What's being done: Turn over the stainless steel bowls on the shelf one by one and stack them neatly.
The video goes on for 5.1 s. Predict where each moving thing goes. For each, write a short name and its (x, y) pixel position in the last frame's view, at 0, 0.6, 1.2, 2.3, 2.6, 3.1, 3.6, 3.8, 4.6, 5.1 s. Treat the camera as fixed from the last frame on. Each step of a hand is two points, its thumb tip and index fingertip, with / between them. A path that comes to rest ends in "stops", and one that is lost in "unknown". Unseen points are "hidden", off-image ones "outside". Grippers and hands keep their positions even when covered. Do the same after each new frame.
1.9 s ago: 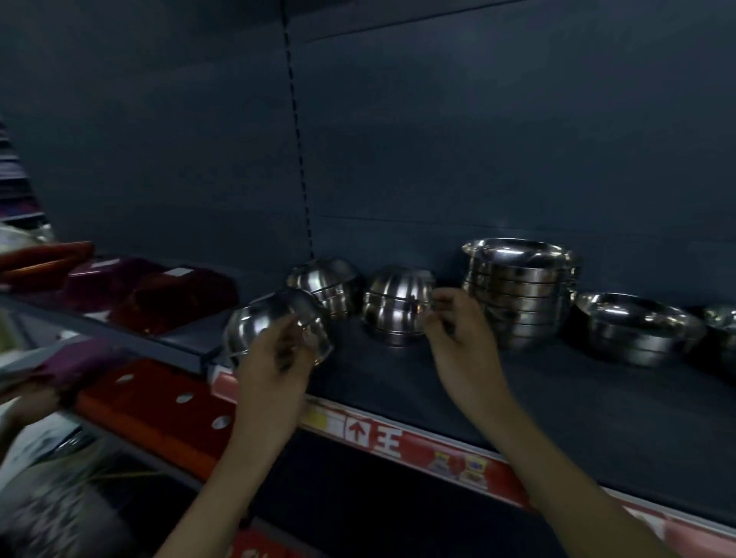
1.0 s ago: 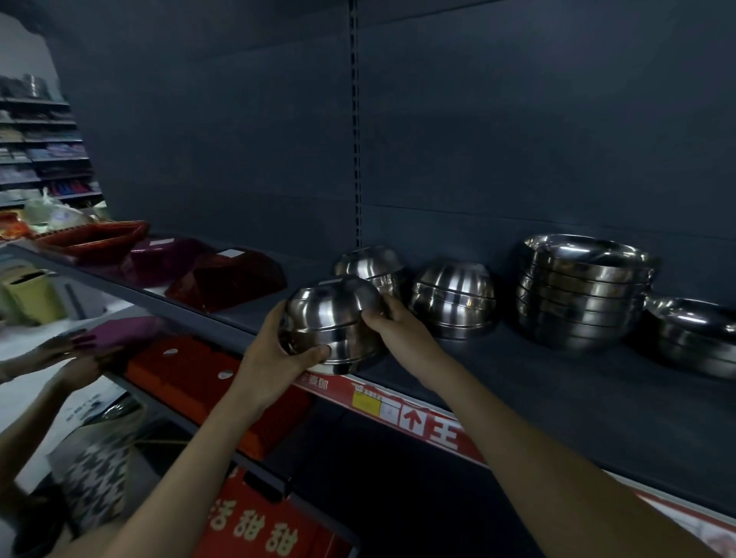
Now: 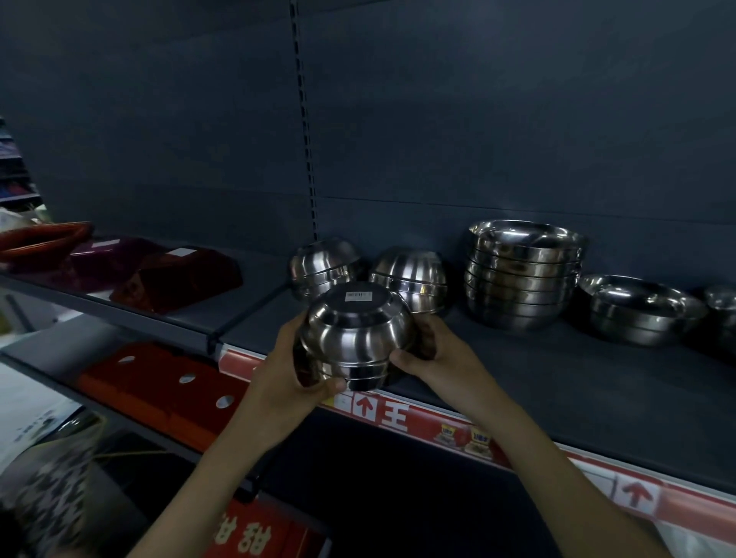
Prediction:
stainless steel bowl: (357, 322) (362, 323) (403, 290) (565, 321) (563, 344) (548, 365) (551, 366) (557, 360) (566, 168) (538, 214)
stainless steel bowl: (358, 370) (377, 343) stops
left hand: (349, 384)/(321, 312) (316, 339)/(327, 331) (359, 305)/(350, 268) (504, 356)/(481, 296) (498, 362)/(495, 303) (485, 377)/(487, 338) (492, 381)/(491, 313) (498, 379)/(489, 312) (516, 196)/(519, 153) (527, 216)/(492, 194)
right hand: (390, 355)/(401, 321) (404, 341)/(407, 325) (460, 315)/(456, 289) (621, 387)/(642, 314) (604, 388)/(644, 333) (610, 398)/(619, 360) (635, 406)/(630, 362) (631, 397)/(633, 363) (598, 176)/(651, 122) (559, 216)/(592, 182)

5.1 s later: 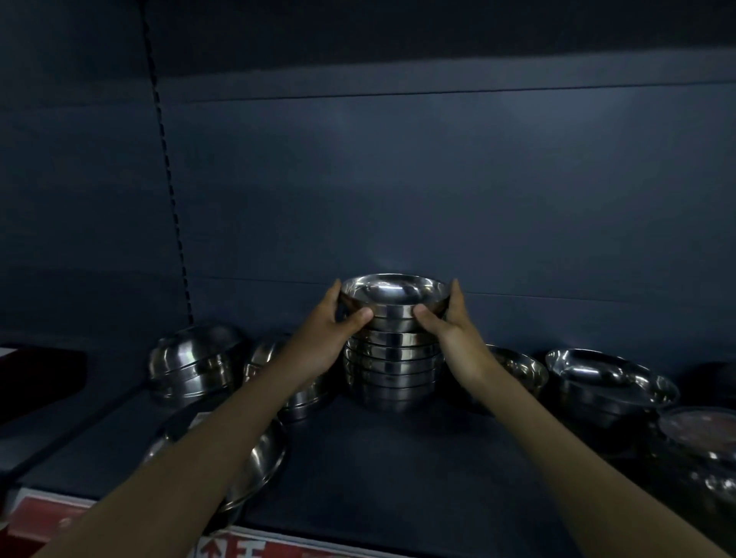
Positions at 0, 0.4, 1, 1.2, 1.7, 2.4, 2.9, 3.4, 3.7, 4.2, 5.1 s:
stainless steel bowl: (394, 299) (395, 313) (392, 318) stops
stainless steel bowl: (239, 458) (239, 458) (239, 458) (239, 458) (197, 465) (245, 467) (416, 442) (420, 426) (422, 451) (418, 463) (417, 465)
left hand: (381, 304)/(357, 277) (377, 322)/(360, 295) (324, 380)/(304, 328) (210, 432)/(209, 388) (145, 471)/(161, 458) (199, 475)/(204, 451) (370, 475)/(355, 405) (369, 474)/(342, 405) (351, 476)/(337, 411) (349, 478)/(352, 437) (373, 500)/(362, 409)
right hand: (411, 302)/(437, 269) (411, 323)/(423, 292) (389, 370)/(411, 321) (336, 410)/(348, 363) (271, 448)/(278, 418) (320, 465)/(317, 420) (485, 474)/(487, 407) (471, 491)/(496, 416) (489, 496)/(498, 422) (497, 492)/(486, 460) (483, 495)/(482, 434)

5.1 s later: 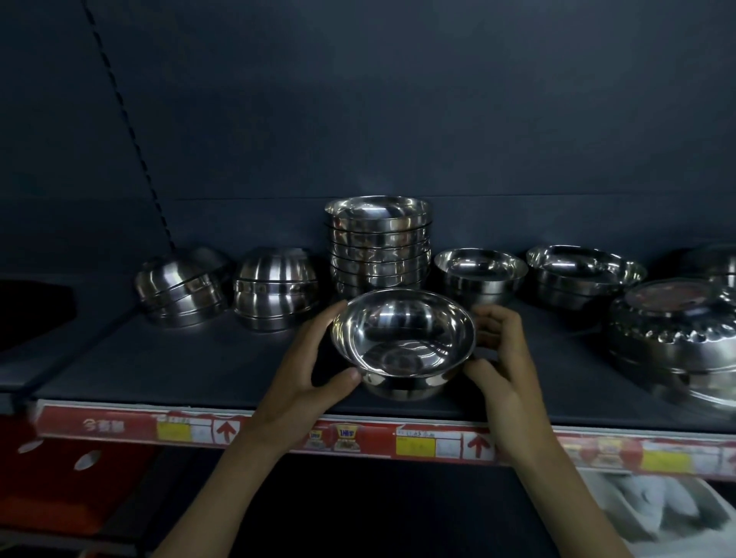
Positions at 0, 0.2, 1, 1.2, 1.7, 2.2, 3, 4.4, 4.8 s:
stainless steel bowl: (404, 342) (407, 337) (385, 151) (380, 155) (376, 184) (372, 203) stops
stainless steel bowl: (276, 268) (276, 268) (276, 268) (276, 268) (276, 268) (276, 268) (267, 269) (264, 318) (271, 326)
stainless steel bowl: (276, 303) (276, 303) (276, 303) (276, 303) (276, 303) (276, 303) (259, 300) (242, 370) (242, 383)
left hand: (365, 370)/(351, 302) (367, 366)/(340, 288) (335, 162)/(337, 137) (341, 159)/(335, 134) (348, 192)/(346, 177) (336, 226)/(326, 203) (246, 292)/(229, 269) (236, 379)/(227, 336) (234, 368)/(227, 349)
right hand: (463, 360)/(463, 311) (467, 357)/(466, 307) (411, 151)/(461, 114) (395, 154)/(443, 118) (393, 187)/(418, 164) (391, 209)/(429, 181) (263, 301)/(315, 261) (301, 349)/(321, 323) (308, 349)/(330, 329)

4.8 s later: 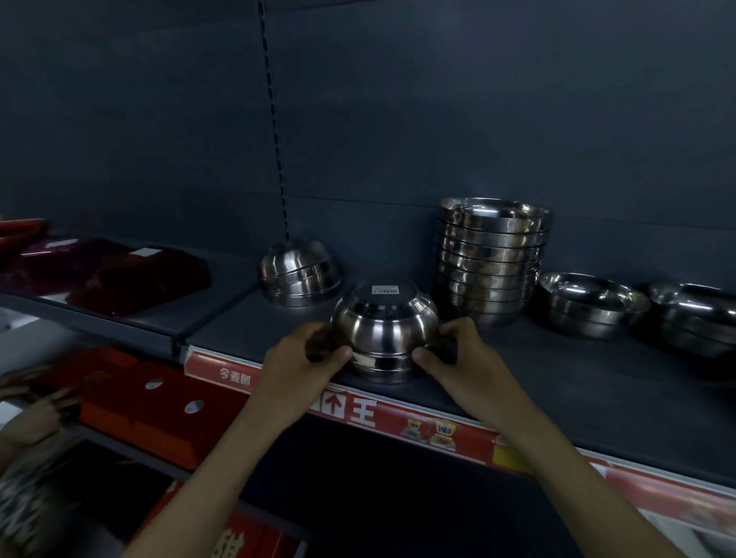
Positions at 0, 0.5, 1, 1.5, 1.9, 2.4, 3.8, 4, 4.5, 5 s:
stainless steel bowl: (385, 320) (388, 320) (398, 298) (476, 304) (531, 320) (542, 357) (568, 191) (541, 165) (509, 185) (504, 202)
stainless steel bowl: (384, 362) (403, 340) stops
left hand: (349, 351)/(343, 334) (343, 321)/(355, 327) (350, 303)/(366, 306) (424, 329)/(417, 293) (483, 352)/(455, 295) (495, 390)/(486, 329) (518, 204)/(495, 174) (484, 170)/(489, 151) (466, 190)/(470, 183) (467, 210)/(475, 206)
right hand: (417, 347)/(437, 332) (426, 322)/(425, 333) (442, 293)/(437, 308) (515, 319)/(528, 297) (565, 377)/(579, 303) (580, 403)/(602, 331) (621, 198)/(637, 165) (576, 164)/(606, 142) (533, 182)/(534, 177) (525, 208)/(532, 202)

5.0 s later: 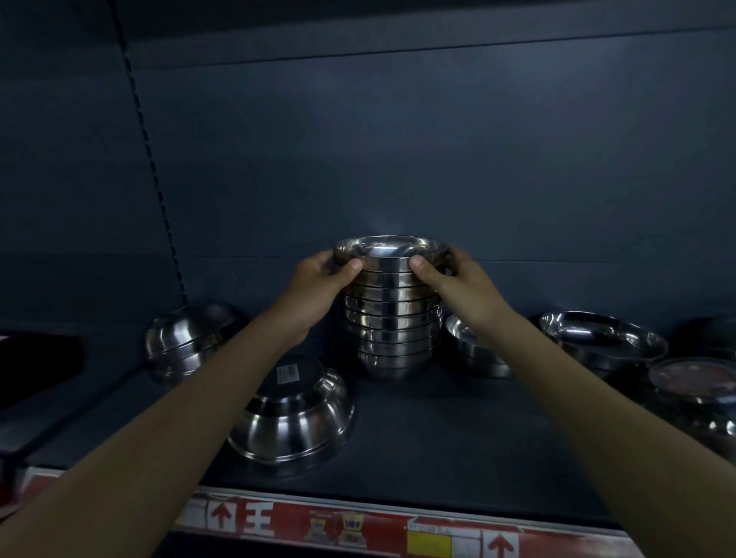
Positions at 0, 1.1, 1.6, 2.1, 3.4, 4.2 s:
stainless steel bowl: (292, 411) (276, 422) (284, 418) (300, 383) (361, 419) (364, 375)
left hand: (358, 264)/(364, 260) (233, 399)/(245, 404) (252, 407)/(264, 403) (263, 412)/(252, 359) (315, 476)/(305, 411) (313, 419)/(314, 374)
right hand: (411, 259)/(421, 250) (329, 390)/(352, 374) (332, 389)/(334, 404) (347, 385)/(371, 359) (420, 465)/(421, 399) (414, 428)/(416, 351)

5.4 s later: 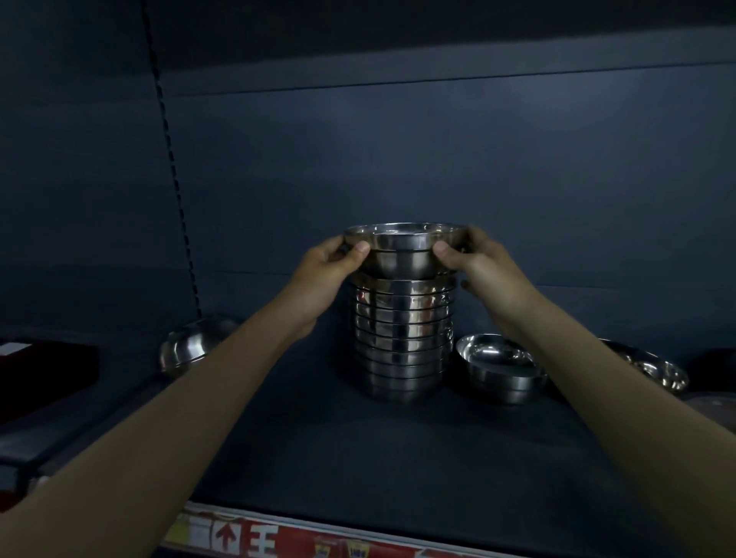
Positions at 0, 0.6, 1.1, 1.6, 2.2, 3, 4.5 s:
stainless steel bowl: (405, 249) (402, 264) stops
nested pair of stainless steel bowls: (195, 346) (195, 346) (195, 346) (200, 355) (206, 363) (291, 436) (307, 441)
left hand: (364, 246)/(373, 243) (368, 273)/(378, 271) (216, 332)/(215, 324) (197, 370)/(183, 355) (202, 388)/(187, 352) (280, 479)/(263, 407) (254, 443)/(257, 436)
right hand: (435, 243)/(442, 243) (428, 279)/(435, 275) (286, 322)/(296, 297) (238, 365)/(244, 329) (244, 372)/(253, 332) (342, 458)/(340, 411) (367, 426)/(365, 433)

